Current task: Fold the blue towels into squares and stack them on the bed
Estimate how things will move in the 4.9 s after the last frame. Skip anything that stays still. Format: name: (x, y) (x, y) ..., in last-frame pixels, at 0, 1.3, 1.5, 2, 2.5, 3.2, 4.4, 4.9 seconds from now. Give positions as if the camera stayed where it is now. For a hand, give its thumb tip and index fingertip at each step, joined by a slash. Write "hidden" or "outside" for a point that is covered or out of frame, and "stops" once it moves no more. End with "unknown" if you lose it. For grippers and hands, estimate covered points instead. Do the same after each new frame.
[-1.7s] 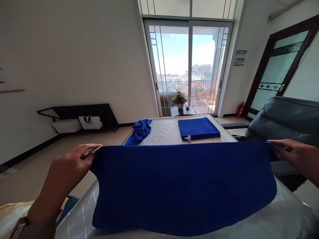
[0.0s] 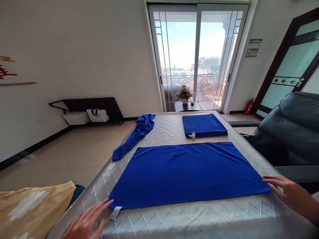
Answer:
blue towel: (186, 170) (189, 172) (188, 172) (185, 173) (186, 174) (188, 171) (188, 171) (186, 177)
left hand: (108, 210)/(116, 196) (146, 153)/(145, 147) stops
right hand: (265, 185)/(259, 182) (227, 147)/(228, 142) (227, 147)/(229, 142) (185, 153)/(184, 146) (223, 147)/(225, 142) (193, 150)/(193, 141) (226, 147)/(229, 142) (175, 160)/(175, 151)

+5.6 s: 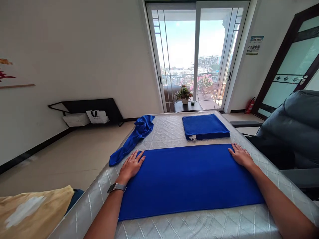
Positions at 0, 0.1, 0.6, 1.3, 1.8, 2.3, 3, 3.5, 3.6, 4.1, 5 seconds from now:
right hand: (229, 149)/(231, 143) (229, 149)/(232, 143) (223, 149)/(224, 142) (200, 154)/(201, 146) (229, 148)/(233, 143) (177, 160)/(178, 151) (233, 146)/(235, 140) (183, 169)/(189, 157) (198, 165)/(203, 155) (242, 162)/(245, 151) (238, 173)/(240, 162)

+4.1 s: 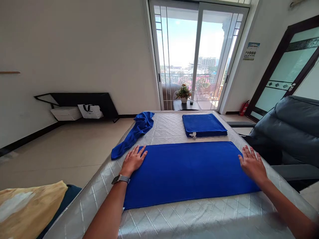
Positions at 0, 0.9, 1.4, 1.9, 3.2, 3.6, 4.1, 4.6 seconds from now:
right hand: (239, 157)/(241, 148) (234, 167)/(236, 158) (197, 152)/(197, 144) (213, 147)/(214, 141) (228, 145)/(229, 140) (228, 145)/(229, 140) (190, 153)/(190, 145) (230, 145)/(230, 140)

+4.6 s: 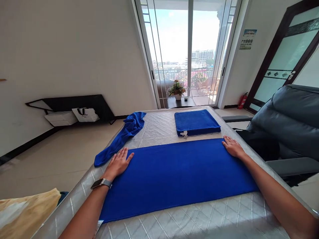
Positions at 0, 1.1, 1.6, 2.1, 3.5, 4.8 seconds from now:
blue towel: (178, 174) (176, 172) (181, 171) (193, 169) (160, 183) (224, 169)
left hand: (132, 155)/(128, 148) (258, 186)/(253, 184) (269, 187)/(268, 183) (282, 184)/(278, 181) (114, 211)/(117, 206) (158, 237)/(170, 215)

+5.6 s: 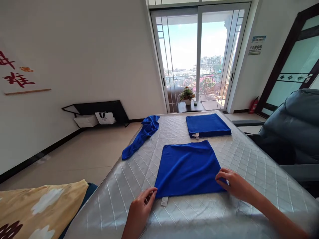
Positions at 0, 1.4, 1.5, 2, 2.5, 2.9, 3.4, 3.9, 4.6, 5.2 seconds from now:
blue towel: (188, 167) (200, 177) (197, 167) (191, 150) (191, 165) (191, 167) (190, 168) (187, 167) (190, 169) (190, 170)
left hand: (157, 191)/(158, 191) (148, 148)/(146, 147) (152, 135)/(151, 137) (154, 167)/(152, 166) (160, 187)/(159, 189) (158, 193)/(158, 194) (172, 189)/(174, 187) (213, 185)/(209, 169) (170, 186)/(161, 175) (204, 161)/(199, 152)
right hand: (217, 180)/(215, 182) (253, 149)/(247, 143) (241, 134)/(238, 132) (236, 162)/(231, 157) (231, 187)/(226, 186) (234, 192)/(229, 192) (219, 179)/(214, 173) (213, 183)/(212, 168) (204, 158)/(207, 150) (205, 158)/(208, 150)

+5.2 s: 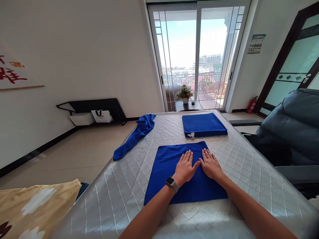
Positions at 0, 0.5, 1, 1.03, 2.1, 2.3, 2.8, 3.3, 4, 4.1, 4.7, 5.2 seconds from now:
left hand: (198, 162)/(193, 153) (165, 166)/(158, 157) (188, 158)/(183, 149) (192, 157)/(188, 149) (166, 151)/(160, 145) (166, 151)/(160, 145) (166, 151)/(162, 145) (183, 149)/(181, 143) (167, 151)/(163, 146) stops
right hand: (200, 159)/(203, 150) (199, 154)/(202, 147) (197, 149)/(199, 142) stops

